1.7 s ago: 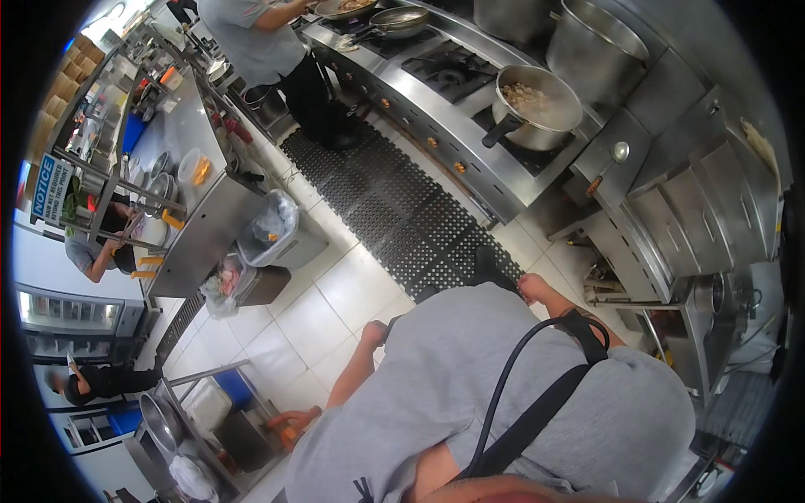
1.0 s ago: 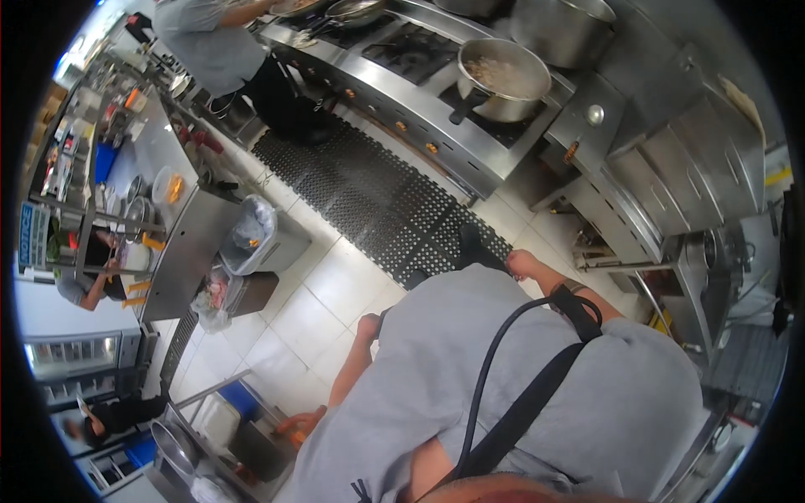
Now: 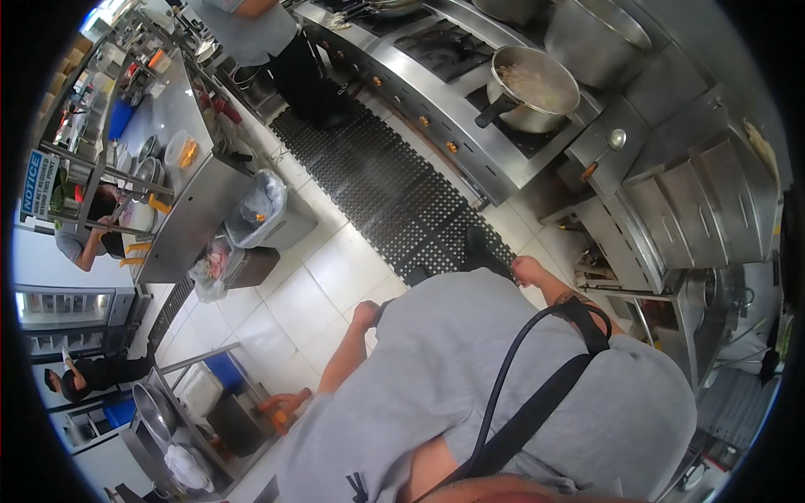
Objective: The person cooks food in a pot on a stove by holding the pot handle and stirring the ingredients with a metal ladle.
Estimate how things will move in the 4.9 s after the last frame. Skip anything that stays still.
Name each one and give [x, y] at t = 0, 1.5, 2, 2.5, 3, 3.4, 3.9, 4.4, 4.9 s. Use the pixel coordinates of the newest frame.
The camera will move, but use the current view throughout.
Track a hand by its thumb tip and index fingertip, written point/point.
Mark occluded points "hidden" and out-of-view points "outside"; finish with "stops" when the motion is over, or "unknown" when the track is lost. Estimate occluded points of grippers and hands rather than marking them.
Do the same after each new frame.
left hand: [382, 308]/[378, 314] [377, 309]/[372, 311] [383, 310]/[377, 312] [401, 269]/[396, 269] [448, 170]/[445, 176] [510, 111]/[499, 102] [439, 230]/[436, 230] [462, 189]/[458, 195] [457, 189]/[452, 194]
right hand: [515, 270]/[512, 273] [515, 272]/[514, 277] [519, 272]/[516, 272] [542, 282]/[538, 286] [557, 249]/[554, 250] [569, 238]/[567, 237] [577, 261]/[575, 262] [577, 215]/[573, 217] [574, 251]/[570, 254]

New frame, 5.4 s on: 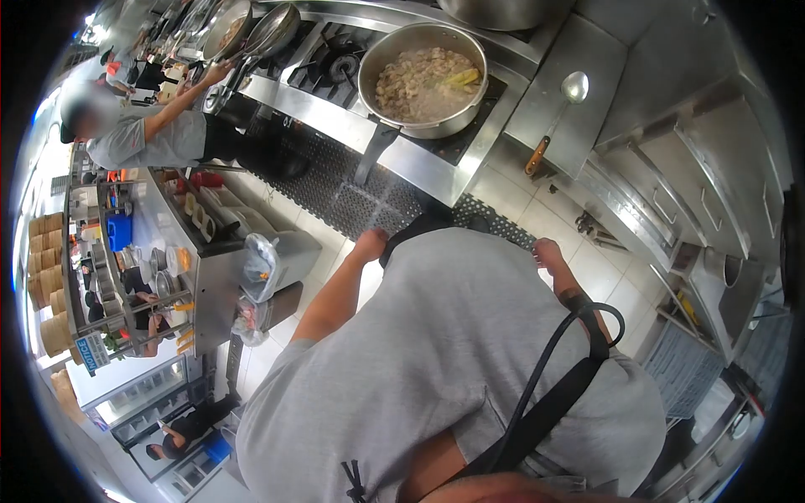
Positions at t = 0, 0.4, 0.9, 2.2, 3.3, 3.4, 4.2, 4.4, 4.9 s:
left hand: [384, 236]/[385, 241] [380, 251]/[382, 255] [370, 254]/[372, 254] [342, 274]/[342, 270] [340, 279]/[340, 279] [337, 275]/[339, 277] [339, 278]/[340, 280] stops
right hand: [536, 242]/[534, 246] [535, 241]/[534, 243] [528, 244]/[526, 246] [459, 301]/[459, 301] [464, 290]/[464, 288] [466, 292]/[466, 290] [466, 296]/[464, 296] [464, 295]/[463, 296] [465, 302]/[463, 300]

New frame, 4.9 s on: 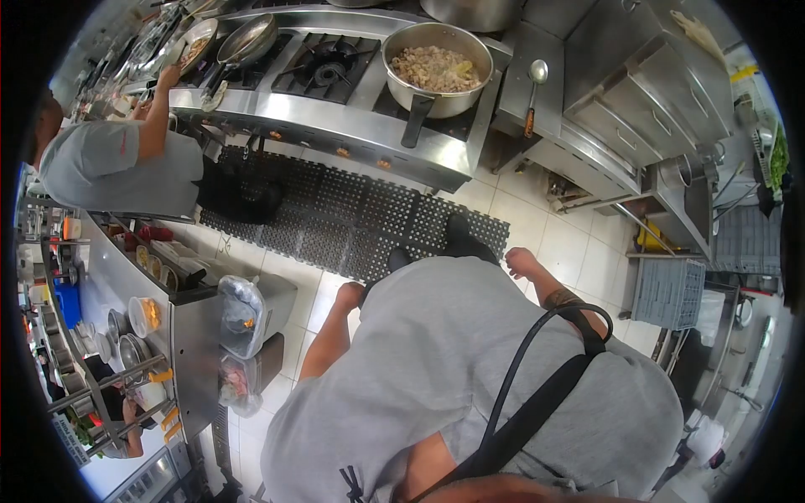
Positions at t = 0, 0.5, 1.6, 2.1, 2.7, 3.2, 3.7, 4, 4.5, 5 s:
right hand: [509, 259]/[505, 260] [511, 262]/[506, 259] [505, 257]/[501, 259] [506, 259]/[502, 260] [505, 259]/[501, 260] [505, 256]/[500, 256] [505, 256]/[500, 257] [502, 258]/[501, 261] [496, 256]/[492, 258] [493, 250]/[492, 253]

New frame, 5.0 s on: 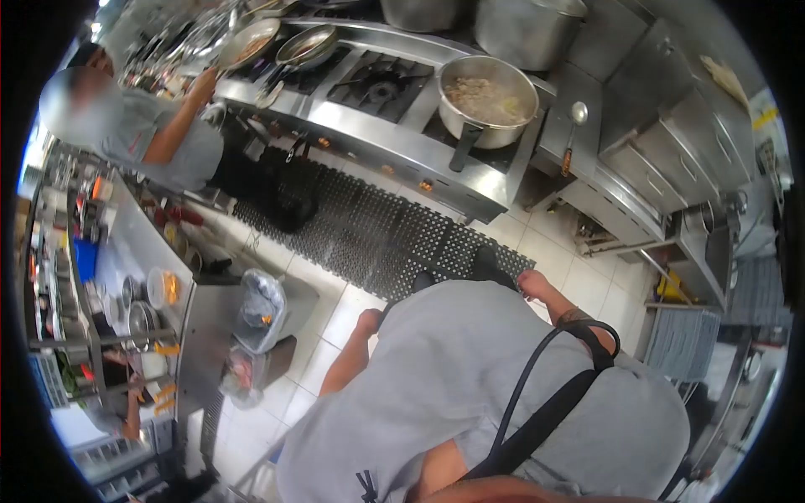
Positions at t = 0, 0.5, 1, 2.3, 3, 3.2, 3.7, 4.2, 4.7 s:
left hand: [382, 319]/[381, 319] [383, 304]/[383, 305] [381, 315]/[380, 315] [402, 299]/[396, 301] [437, 258]/[435, 262] [436, 272]/[434, 276] [446, 236]/[444, 242] [448, 251]/[444, 255] [453, 253]/[448, 259]
right hand: [520, 281]/[519, 284] [527, 294]/[526, 297] [523, 290]/[522, 292] [538, 276]/[534, 276] [571, 228]/[569, 231] [569, 232]/[565, 232] [562, 226]/[557, 226] [565, 235]/[562, 237] [565, 234]/[562, 234]

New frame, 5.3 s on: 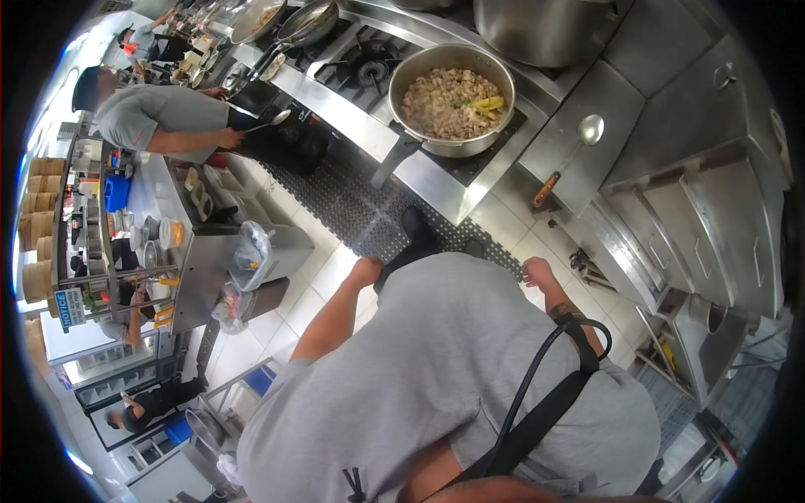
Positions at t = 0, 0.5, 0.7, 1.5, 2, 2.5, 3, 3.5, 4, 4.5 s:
metal ladle with orange handle: [570, 160] [570, 160] [570, 160] [570, 160] [570, 160] [570, 160] [570, 160] [570, 160] [570, 158] [579, 144]
left hand: [379, 266]/[382, 267] [381, 267]/[383, 269] [381, 269]/[382, 270] [378, 265]/[381, 265] [380, 266]/[382, 266] [379, 266]/[381, 267] [378, 267]/[382, 268] [378, 265]/[379, 267] [373, 237]/[374, 238] [392, 169]/[389, 165]
right hand: [526, 266]/[523, 265] [525, 271]/[523, 272] [524, 270]/[521, 272] [525, 265]/[522, 263] [526, 268]/[522, 268] [523, 266]/[520, 266] [523, 268]/[520, 268] [524, 265]/[520, 266] [551, 180]/[541, 183] [557, 187]/[555, 189]

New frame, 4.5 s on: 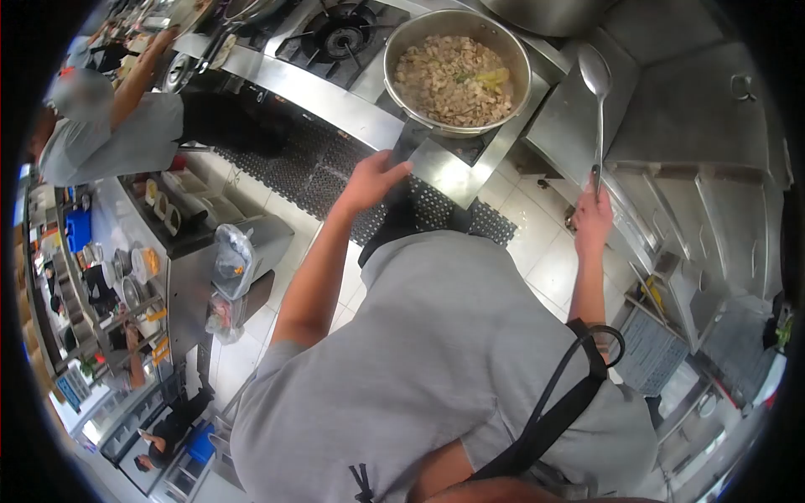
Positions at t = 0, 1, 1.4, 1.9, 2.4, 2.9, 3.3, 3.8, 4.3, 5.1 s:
metal ladle with orange handle: [599, 130] [500, 120] [512, 130] [511, 126] [571, 143] stops
left hand: [405, 167]/[395, 158] [410, 168]/[404, 160] [411, 174]/[393, 148] [369, 279]/[362, 285] [369, 278]/[367, 275] [349, 276]/[347, 274] [328, 300]/[330, 296] [331, 259]/[333, 259] [325, 305]/[324, 307] [339, 269]/[341, 269]
right hand: [590, 185]/[585, 185] [545, 142]/[544, 124] [563, 169]/[564, 158] [547, 195]/[537, 198] [568, 179]/[551, 189] [568, 186]/[552, 189] [468, 328]/[475, 329] [470, 279]/[470, 282] [455, 293]/[459, 294] [462, 288]/[466, 287]

